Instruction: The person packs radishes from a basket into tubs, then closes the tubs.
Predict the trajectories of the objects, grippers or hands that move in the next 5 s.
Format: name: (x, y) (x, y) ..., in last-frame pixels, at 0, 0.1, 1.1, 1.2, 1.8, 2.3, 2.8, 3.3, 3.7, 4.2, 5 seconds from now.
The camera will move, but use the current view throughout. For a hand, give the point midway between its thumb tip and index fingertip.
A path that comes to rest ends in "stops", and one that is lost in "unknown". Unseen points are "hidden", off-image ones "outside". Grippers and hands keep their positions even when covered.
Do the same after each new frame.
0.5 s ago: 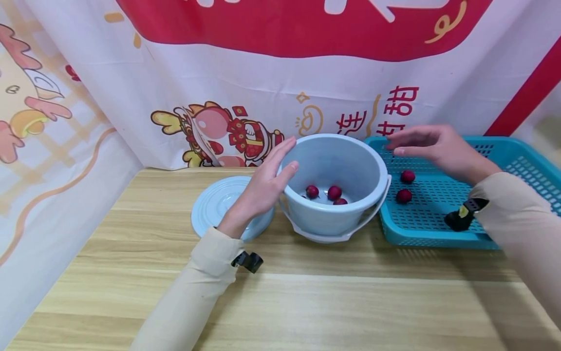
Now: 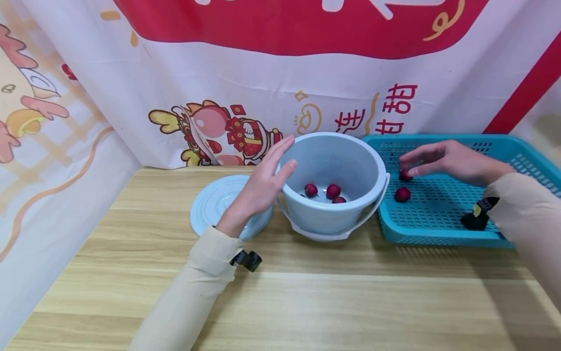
red radish: (402, 195) (402, 195) (403, 194) (402, 194) (400, 185) (398, 155) (383, 130) (357, 127) (335, 133) (325, 141) (325, 152)
right hand: (400, 167) (400, 172) (398, 187) (397, 188) (395, 181) (393, 152) (381, 128) (355, 125) (334, 129) (320, 139) (320, 151)

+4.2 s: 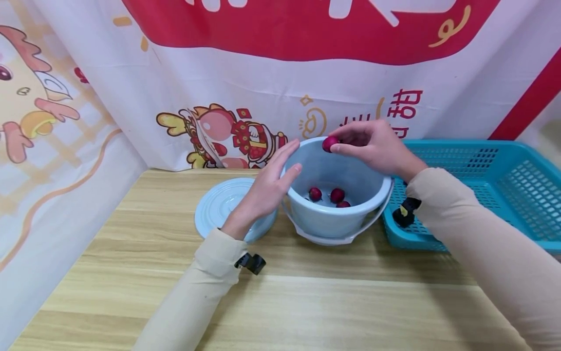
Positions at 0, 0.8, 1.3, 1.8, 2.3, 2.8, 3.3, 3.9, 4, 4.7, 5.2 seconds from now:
red radish: (330, 144) (330, 155) (329, 158) (330, 160) (329, 161) hidden hidden hidden hidden hidden hidden
right hand: (325, 143) (325, 154) (326, 158) (325, 159) (324, 161) (325, 161) (327, 154) (387, 139) (394, 144) (407, 171) (406, 177)

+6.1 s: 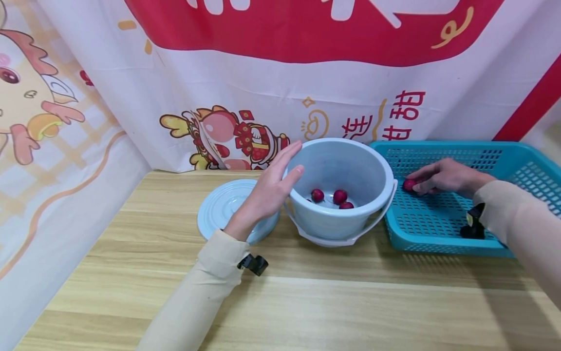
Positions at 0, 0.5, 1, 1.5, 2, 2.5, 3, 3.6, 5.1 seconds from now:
red radish: (410, 185) (409, 172) (407, 150) (390, 132) (363, 130) (340, 145) (331, 153) (332, 158) hidden
right hand: (405, 183) (402, 170) (402, 147) (388, 130) (363, 126) (338, 142) (330, 151) (330, 157) (328, 156)

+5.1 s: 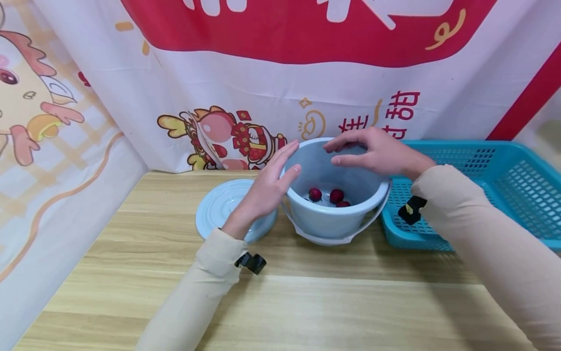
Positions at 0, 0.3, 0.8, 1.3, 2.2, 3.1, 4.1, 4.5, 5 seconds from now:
light blue round tub lid: (234, 210) (234, 210) (234, 210) (234, 210) (234, 210) (231, 210) (229, 213) (229, 210) (220, 208)
left hand: (296, 153) (288, 147) (225, 145) (198, 168) (201, 196) (208, 202) (208, 199) (203, 193) (184, 193)
right hand: (325, 156) (315, 144) (264, 137) (219, 160) (228, 202) (228, 210) (225, 214) (224, 210) (223, 201)

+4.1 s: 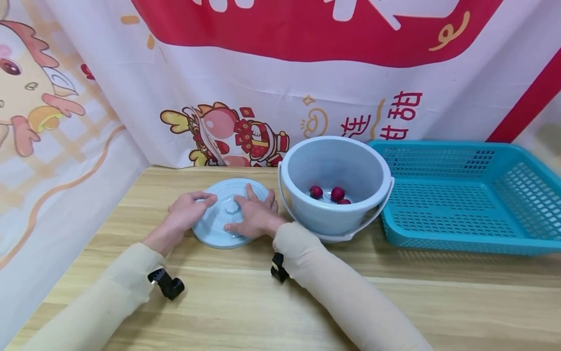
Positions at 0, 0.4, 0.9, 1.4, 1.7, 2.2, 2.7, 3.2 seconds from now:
light blue round tub lid: (231, 210) (232, 206) (223, 204) (215, 178) (214, 167) (245, 145) (312, 150) (336, 161)
left hand: (210, 195) (205, 190) (186, 189) (189, 159) (189, 148) (225, 131) (292, 140) (318, 151)
right hand: (227, 210) (226, 207) (225, 197) (217, 172) (214, 160) (244, 141) (309, 146) (334, 156)

